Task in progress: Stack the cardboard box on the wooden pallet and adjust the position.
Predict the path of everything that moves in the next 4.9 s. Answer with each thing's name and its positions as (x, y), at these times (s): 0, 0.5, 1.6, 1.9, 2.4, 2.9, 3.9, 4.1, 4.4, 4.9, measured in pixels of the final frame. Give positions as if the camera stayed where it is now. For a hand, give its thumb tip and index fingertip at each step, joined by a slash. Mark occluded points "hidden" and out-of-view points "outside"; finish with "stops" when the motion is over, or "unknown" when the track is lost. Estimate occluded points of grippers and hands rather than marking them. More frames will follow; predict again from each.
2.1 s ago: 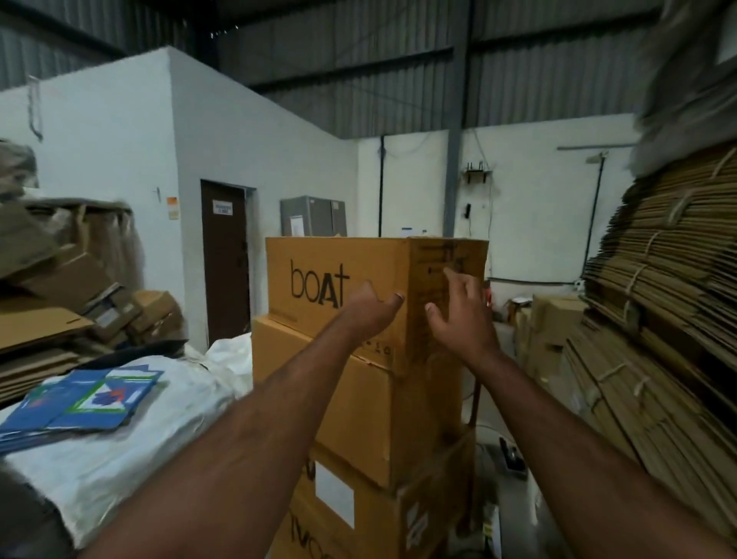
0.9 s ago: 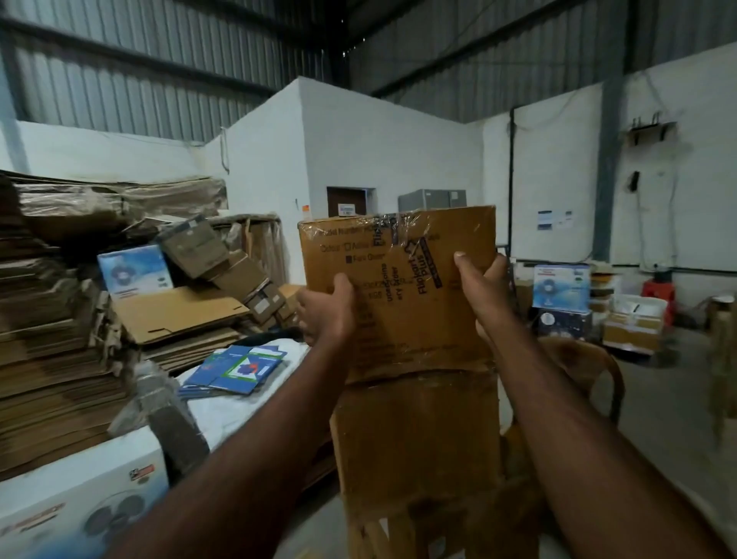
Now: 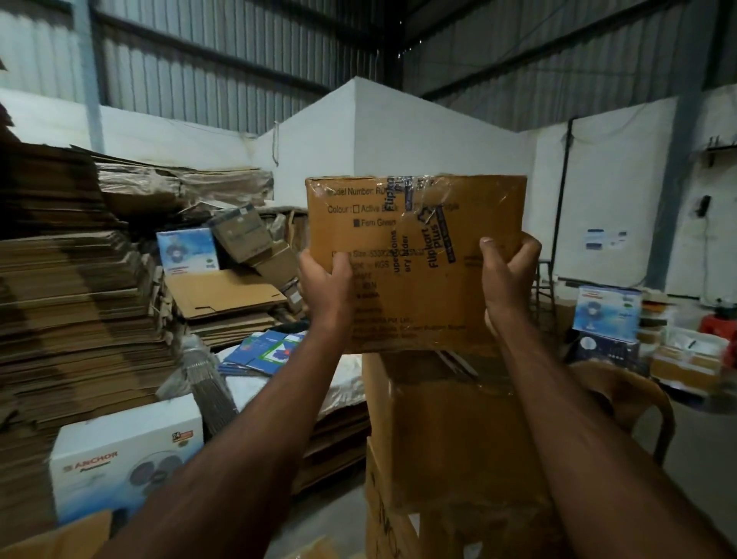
boAt cardboard box with blue printed tape and white label: (417, 263) (167, 286) outside outside outside outside outside stops
left hand: (344, 251)/(326, 243) outside outside outside outside outside outside outside outside outside/(142, 557)
right hand: (484, 236)/(511, 233) (230, 261)/(281, 248) outside outside outside outside outside outside outside (272, 531)/(288, 502)

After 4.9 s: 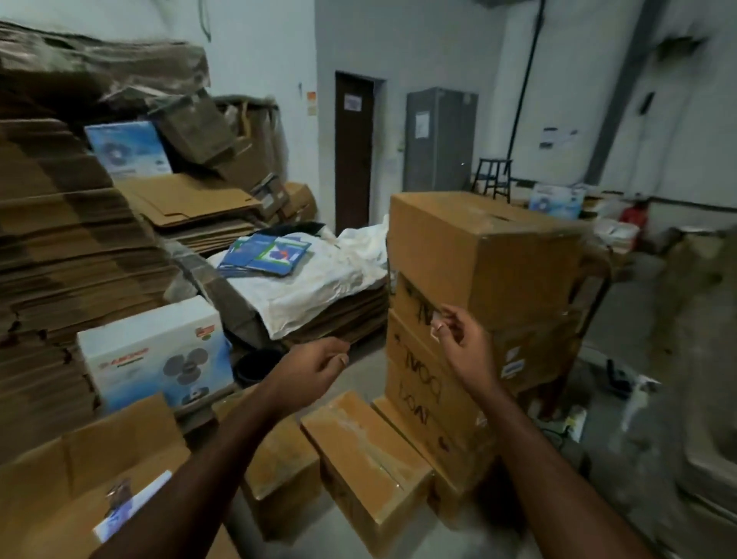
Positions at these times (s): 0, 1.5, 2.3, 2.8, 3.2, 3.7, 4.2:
cardboard box with torn corrugated top: (484, 256) (489, 238) (85, 362) outside outside outside outside
left hand: (347, 354)/(351, 347) (445, 213)/(435, 246) outside outside outside outside outside
right hand: (437, 322)/(438, 307) (545, 214)/(545, 229) (165, 346)/(210, 338) outside outside outside outside

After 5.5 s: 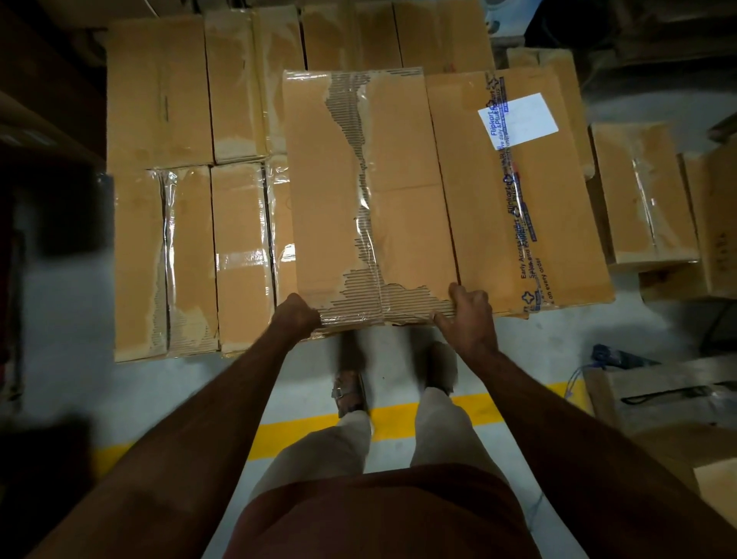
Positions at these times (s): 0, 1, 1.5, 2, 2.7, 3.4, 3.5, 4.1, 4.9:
cardboard box with torn corrugated top: (368, 198) (387, 206) stops
left hand: (322, 315)/(319, 313) (385, 265)/(366, 265) outside outside outside outside outside outside outside
right hand: (433, 315)/(450, 295) (506, 291)/(504, 282) outside outside outside outside outside outside outside

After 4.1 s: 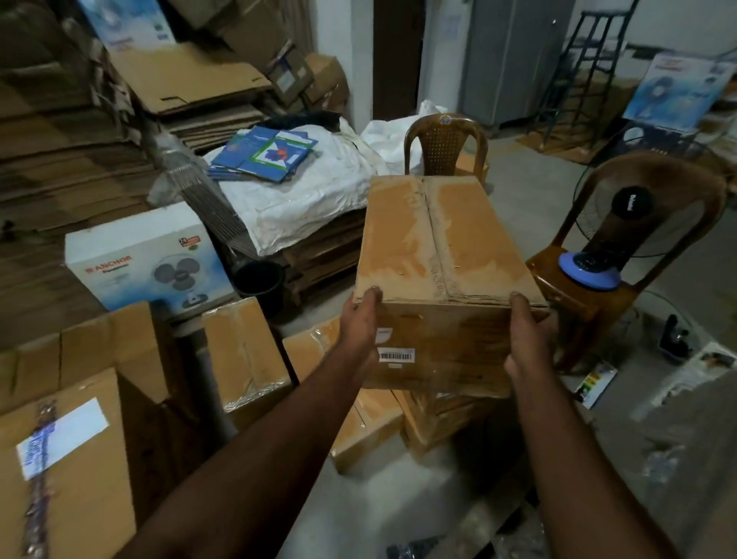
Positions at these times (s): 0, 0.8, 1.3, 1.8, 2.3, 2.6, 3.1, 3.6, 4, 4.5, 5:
boAt cardboard box with worn top and white side label: (443, 282) outside hidden outside outside outside outside outside outside outside outside
right hand: (515, 294)/(540, 300) outside unknown

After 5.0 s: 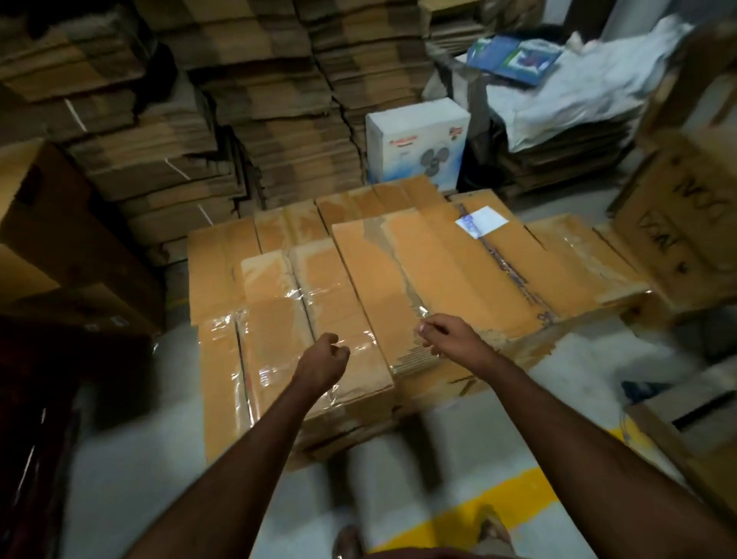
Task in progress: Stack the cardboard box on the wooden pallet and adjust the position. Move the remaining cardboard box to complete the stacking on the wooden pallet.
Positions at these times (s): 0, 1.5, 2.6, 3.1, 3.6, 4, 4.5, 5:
boAt cardboard box with barcode stickers: (691, 196) (691, 196) (711, 213) (707, 224) (663, 214) (610, 213) (440, 272) (240, 385)
left hand: (346, 347)/(336, 338) outside outside outside outside outside (620, 356)/(573, 374) outside
right hand: (421, 328)/(418, 334) outside outside outside outside outside outside (405, 418)/(419, 393)

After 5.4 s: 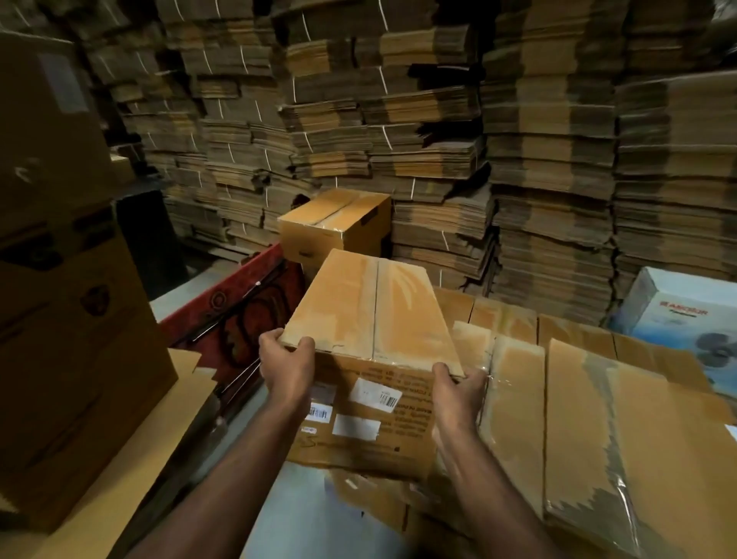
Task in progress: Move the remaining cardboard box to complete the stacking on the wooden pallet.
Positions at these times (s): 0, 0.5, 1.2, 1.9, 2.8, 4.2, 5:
boAt cardboard box with barcode stickers: (371, 355) (348, 322) (372, 321) (381, 342) (382, 354) (382, 366) (382, 366)
left hand: (308, 339)/(284, 331) (298, 300)/(282, 293) (334, 319)/(326, 313) (321, 376)/(323, 370) (320, 416)/(319, 397) (384, 420)/(393, 392) outside
right hand: (437, 368)/(455, 370) (397, 328)/(413, 333) (408, 338)/(425, 344) (398, 411)/(416, 420) (385, 448)/(402, 450) (400, 426)/(421, 401) outside

